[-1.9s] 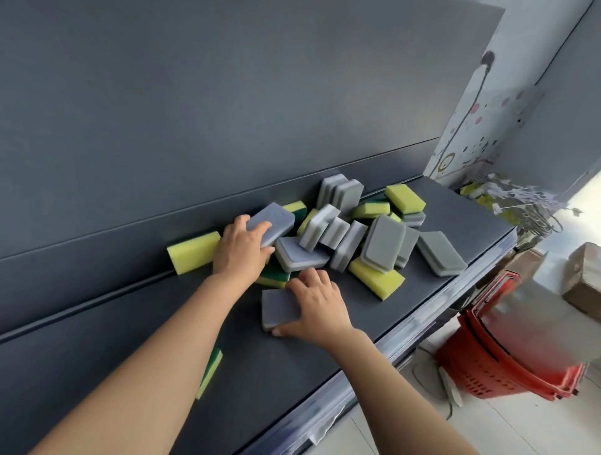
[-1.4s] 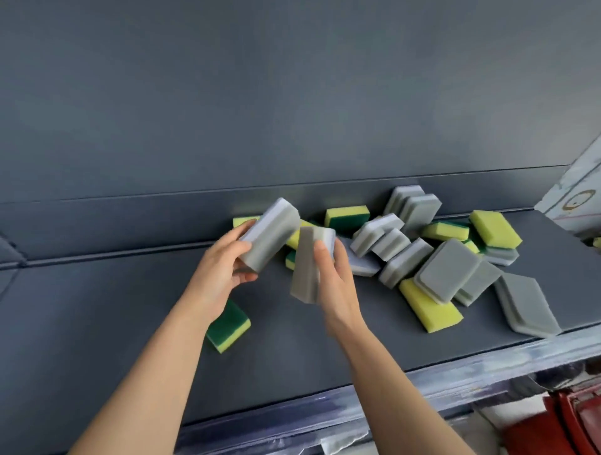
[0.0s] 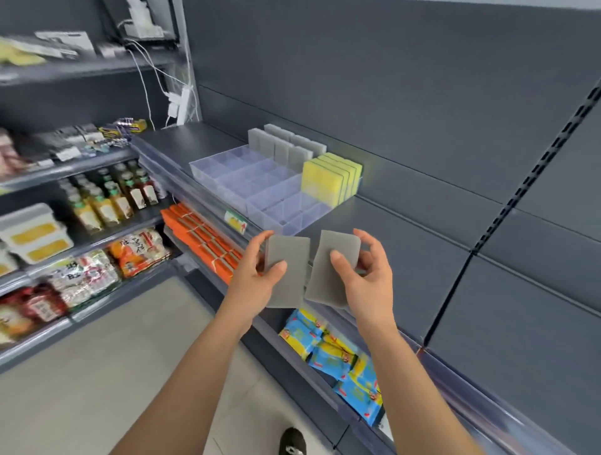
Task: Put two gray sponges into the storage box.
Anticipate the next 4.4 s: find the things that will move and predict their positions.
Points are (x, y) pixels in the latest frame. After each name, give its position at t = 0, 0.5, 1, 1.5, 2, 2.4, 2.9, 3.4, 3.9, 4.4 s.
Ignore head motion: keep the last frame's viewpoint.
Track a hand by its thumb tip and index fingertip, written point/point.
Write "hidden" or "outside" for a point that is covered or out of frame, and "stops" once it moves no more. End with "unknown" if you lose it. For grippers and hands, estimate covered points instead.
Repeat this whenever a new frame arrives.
gray sponge: (286, 271) (244, 189) (227, 148) (226, 129) (236, 134) (244, 149) stops
gray sponge: (332, 268) (275, 177) (255, 139) (252, 140) (254, 153) stops
left hand: (285, 260)/(277, 230) (241, 182)/(233, 160) (225, 150)/(221, 128) (227, 133)/(225, 110) (236, 137)/(239, 118) (240, 152)/(248, 136) (239, 153)/(247, 135) (250, 153)/(259, 138) (302, 218)/(317, 202) (380, 315)/(401, 306)
right hand: (334, 253)/(349, 234) (274, 165)/(289, 149) (256, 136)/(268, 123) (254, 141)/(263, 130) (256, 154)/(263, 146) (257, 156)/(263, 147) (254, 157)/(267, 140) (268, 167)/(283, 157) (323, 246)/(346, 236) (407, 379)/(450, 377)

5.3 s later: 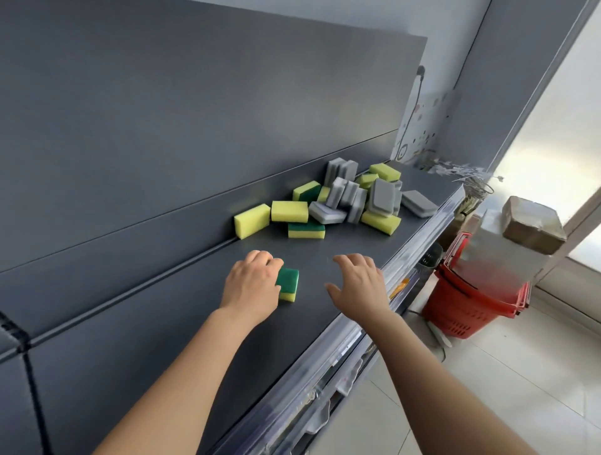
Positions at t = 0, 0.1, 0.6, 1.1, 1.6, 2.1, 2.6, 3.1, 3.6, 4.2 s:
gray sponge: (327, 213) (327, 213) (327, 213) (333, 204) (314, 215) (227, 324) outside hidden hidden hidden
gray sponge: (382, 197) (382, 197) (382, 197) (377, 186) (341, 194) (261, 268) outside hidden hidden hidden
left hand: (281, 280)/(282, 257) (294, 263)/(294, 243) (329, 222)/(324, 199) (331, 207)/(324, 198) (306, 205)/(295, 197) (207, 310)/(195, 289) outside unknown
right hand: (326, 280)/(335, 253) (335, 263)/(344, 239) (371, 204)/(387, 185) (369, 195)/(392, 168) (333, 189)/(340, 167) (250, 263)/(249, 234) outside unknown

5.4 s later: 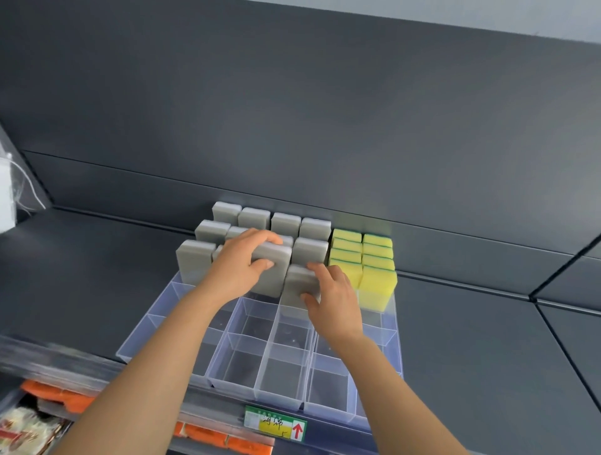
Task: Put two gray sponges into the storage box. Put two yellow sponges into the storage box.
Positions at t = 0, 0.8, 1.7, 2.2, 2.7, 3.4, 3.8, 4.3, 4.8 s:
left hand: (268, 260)/(282, 244) (269, 275)/(277, 257) (217, 269)/(229, 243) (221, 268)/(231, 247) (227, 263)/(243, 243) (436, 336)/(453, 315) outside outside outside
right hand: (306, 290)/(309, 263) (301, 287)/(305, 262) (286, 286)/(284, 261) (290, 281)/(290, 252) (287, 281)/(300, 256) (501, 372)/(517, 343) outside outside outside

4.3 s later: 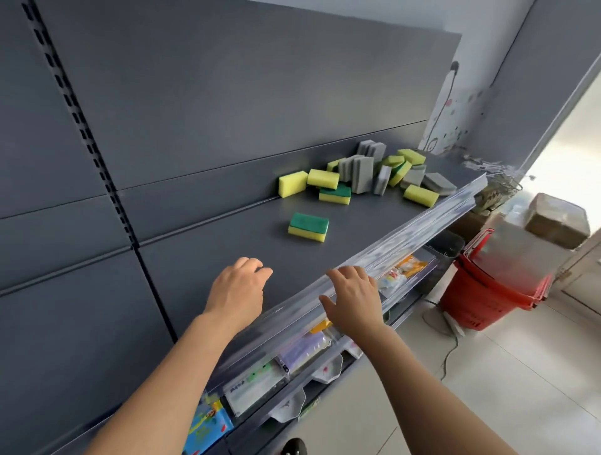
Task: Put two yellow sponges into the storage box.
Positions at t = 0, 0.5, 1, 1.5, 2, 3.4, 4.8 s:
yellow sponge with green pad: (308, 227) (308, 227) (315, 219) (308, 210) (274, 229) outside outside
yellow sponge with green pad: (334, 194) (334, 194) (334, 194) (328, 202) (300, 206) outside outside
left hand: (256, 282)/(270, 266) (313, 234)/(316, 214) (321, 218)/(316, 206) (317, 207)/(304, 201) (275, 215)/(264, 218) outside outside
right hand: (318, 292)/(326, 268) (342, 227)/(347, 213) (336, 206)/(340, 185) (333, 207)/(333, 196) (297, 195)/(296, 191) outside outside

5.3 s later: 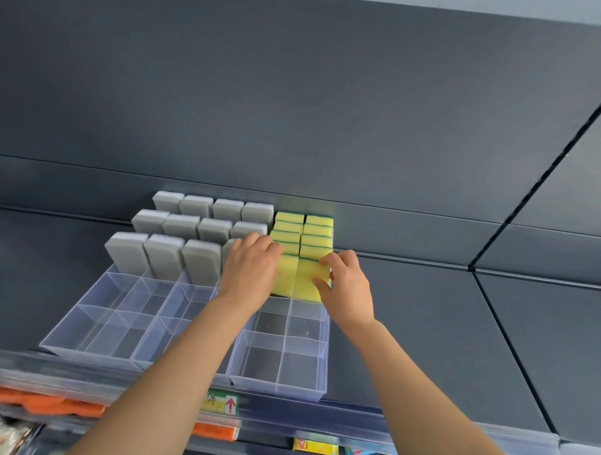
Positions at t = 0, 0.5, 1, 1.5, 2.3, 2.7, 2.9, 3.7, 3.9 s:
left hand: (275, 264)/(279, 251) (269, 277)/(272, 266) (256, 277)/(257, 252) (243, 276)/(252, 260) (261, 284)/(265, 267) (263, 279)/(269, 269) (303, 297)/(311, 280) outside outside
right hand: (316, 280)/(321, 263) (317, 277)/(322, 263) (314, 279)/(321, 260) (316, 283)/(323, 262) (319, 277)/(323, 266) (325, 284)/(336, 263) (356, 303)/(368, 283) outside outside

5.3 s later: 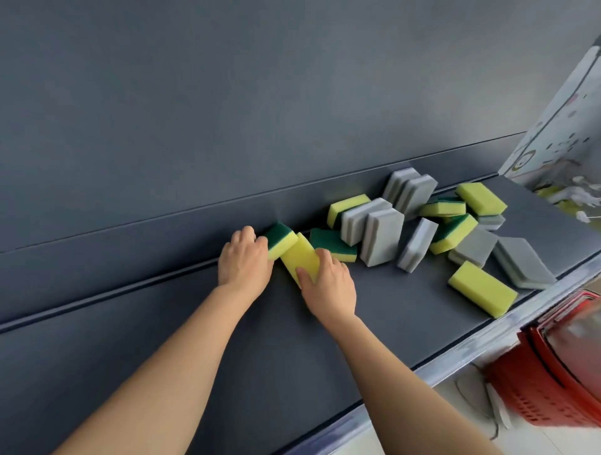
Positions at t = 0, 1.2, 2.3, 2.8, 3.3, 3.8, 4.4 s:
yellow sponge with green pad: (277, 241) outside hidden hidden outside outside outside
yellow sponge with green pad: (301, 259) outside outside outside outside outside outside
left hand: (271, 255)/(261, 243) outside unknown
right hand: (299, 266)/(318, 251) outside outside outside outside outside outside

